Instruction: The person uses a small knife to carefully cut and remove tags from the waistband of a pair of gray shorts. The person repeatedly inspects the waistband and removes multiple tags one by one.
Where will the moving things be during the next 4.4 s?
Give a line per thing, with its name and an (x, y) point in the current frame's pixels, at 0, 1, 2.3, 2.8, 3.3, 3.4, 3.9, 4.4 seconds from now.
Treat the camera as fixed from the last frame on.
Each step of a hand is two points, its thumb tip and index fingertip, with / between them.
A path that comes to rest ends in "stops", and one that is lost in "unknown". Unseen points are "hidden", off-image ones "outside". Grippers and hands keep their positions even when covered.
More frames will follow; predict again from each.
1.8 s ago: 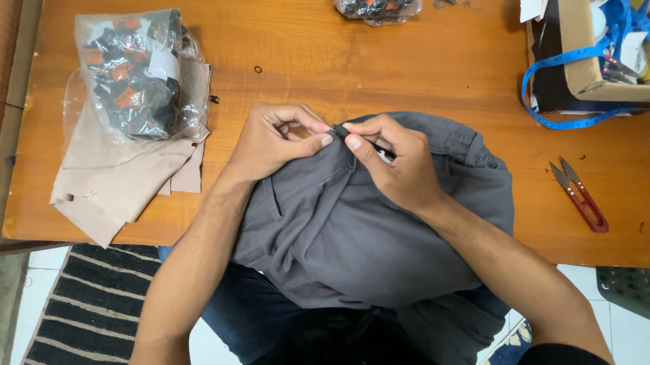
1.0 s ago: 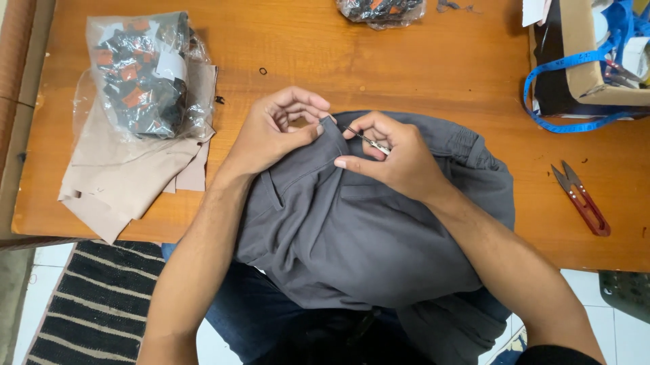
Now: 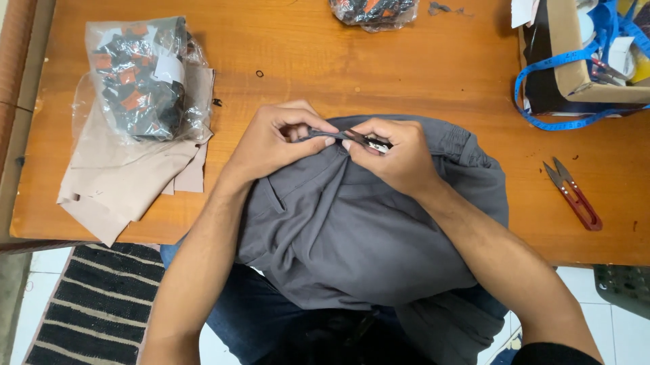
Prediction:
black and white thread snips: (370, 142) (370, 141) (368, 140) (375, 138) (380, 117) (385, 119) (489, 74) (478, 85)
left hand: (331, 144)/(334, 128) (330, 140)/(334, 138) (320, 140)/(326, 143) (323, 144)/(329, 138) (324, 143)/(328, 132) (322, 143)/(327, 133) (283, 102)/(309, 100) (298, 138)/(316, 134)
right hand: (346, 143)/(347, 137) (346, 147)/(344, 144) (352, 149)/(347, 148) (345, 135)/(343, 115) (363, 114)/(357, 101) (357, 120)/(353, 108) (472, 80)/(480, 83) (461, 89)/(473, 85)

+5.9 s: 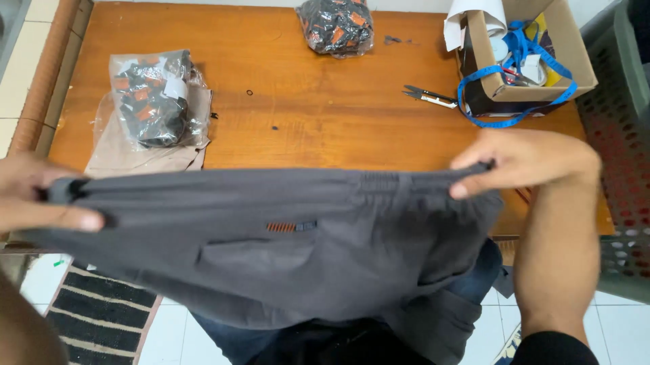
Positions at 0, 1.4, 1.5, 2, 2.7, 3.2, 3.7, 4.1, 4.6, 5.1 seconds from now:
gray shorts: (300, 248) (314, 207) (315, 206) (311, 210) (312, 214) (312, 208) (314, 206) (320, 194) (314, 193) (312, 197)
black and white thread snips: (432, 97) (432, 97) (432, 97) (432, 97) (432, 97) (426, 95) (431, 104) (432, 87) (386, 117) (380, 128)
left hand: (109, 216)/(111, 216) (319, 155)/(321, 146) (321, 156)/(317, 147) (326, 133)/(319, 146) (338, 146)/(329, 160) (342, 129)/(347, 159) (343, 127)/(338, 158) (357, 92)/(347, 122) (354, 97)/(356, 116) (344, 124)/(348, 129)
right hand: (466, 203)/(466, 210) (411, 149)/(403, 149) (410, 150)/(406, 152) (400, 139)/(398, 151) (391, 141)/(397, 152) (408, 104)/(412, 85) (416, 103)/(426, 100) (425, 55)/(430, 63) (368, 112)/(370, 98) (361, 121)/(360, 113)

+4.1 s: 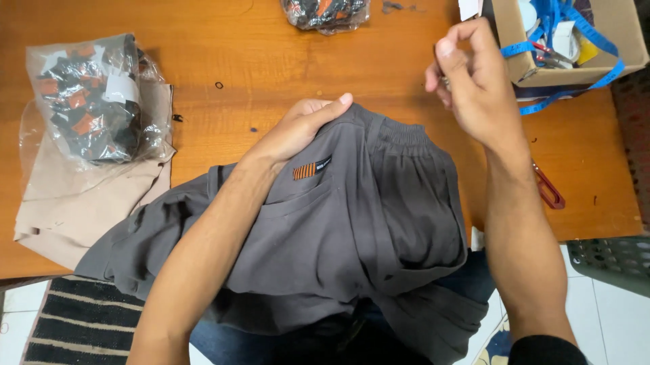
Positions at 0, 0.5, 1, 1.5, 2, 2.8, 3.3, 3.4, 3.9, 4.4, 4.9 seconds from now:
black and white thread snips: (446, 81) (386, 114) (378, 127) (381, 127) (379, 136) (381, 138) (385, 141) (386, 142) (389, 137) (385, 142) (391, 134)
left hand: (351, 95)/(340, 135) (347, 99)/(351, 122) (336, 129)/(340, 134) (335, 132)/(346, 132) (340, 137)/(346, 148) (339, 141)/(349, 150) (341, 144)/(350, 153) (342, 144)/(351, 154) (343, 144)/(350, 154) stops
right hand: (441, 44)/(446, 53) (365, 117)/(367, 98) (357, 129)/(355, 117) (358, 135)/(353, 122) (357, 139)/(354, 131) (356, 143)/(353, 139) (359, 145)/(355, 144) (358, 145)/(354, 144) (363, 144)/(359, 138) (358, 147)/(355, 143) (364, 142)/(362, 137)

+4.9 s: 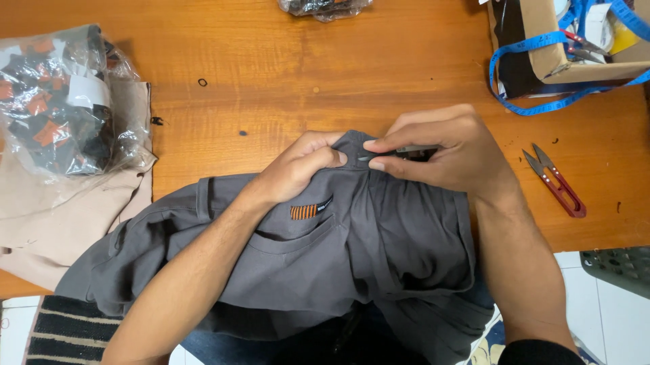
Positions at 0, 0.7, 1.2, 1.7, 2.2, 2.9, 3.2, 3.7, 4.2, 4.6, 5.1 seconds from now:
gray shorts: (301, 253) (302, 254) (302, 252) (310, 259) (313, 260) (317, 277) (314, 286) (301, 350) (270, 277) (287, 267) (286, 259)
black and white thread snips: (400, 153) (397, 162) (434, 98) (427, 78) (428, 80) (436, 84) stops
left hand: (346, 155)/(346, 171) (347, 156)/(340, 172) (362, 165)/(371, 168) (355, 164)/(351, 165) (351, 169)/(342, 162) (264, 180)/(246, 182) (279, 198)/(265, 193) (110, 281)/(82, 265) unknown
right hand: (368, 161)/(366, 155) (364, 167)/(360, 166) (405, 99)/(411, 81) (407, 90)/(411, 64) (413, 84)/(416, 61) (445, 183)/(441, 180) (432, 190)/(420, 179) (486, 348)/(470, 316) outside (454, 174)/(510, 156) (451, 163)/(443, 153)

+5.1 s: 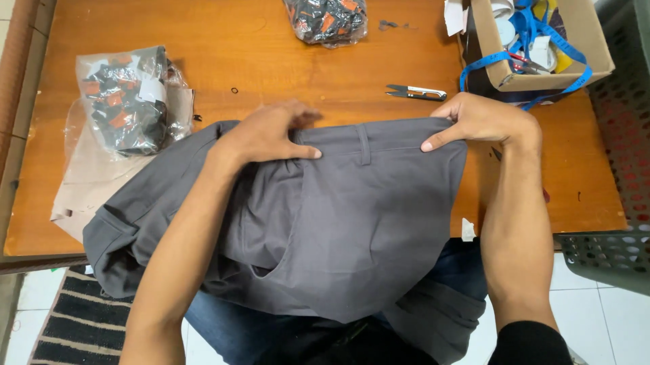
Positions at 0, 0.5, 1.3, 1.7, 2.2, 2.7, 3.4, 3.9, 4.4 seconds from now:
gray shorts: (295, 223) (285, 222) (282, 219) (278, 217) (291, 230) (293, 234) (291, 226) (284, 227) (305, 216)
left hand: (312, 153)/(316, 117) (311, 104)/(318, 123) (308, 159)/(316, 119) (299, 163)/(293, 151) (295, 191)/(288, 195) (275, 179)/(274, 191) (250, 150)/(250, 171) (340, 163)/(359, 139) (261, 113)/(273, 107)
right hand: (429, 148)/(423, 141) (337, 146)/(333, 117) (344, 152)/(345, 148) (379, 174)/(379, 156) (458, 177)/(445, 192) (471, 174)/(455, 192) (449, 172)/(443, 194) (420, 161)/(427, 177) (427, 226)/(435, 218)

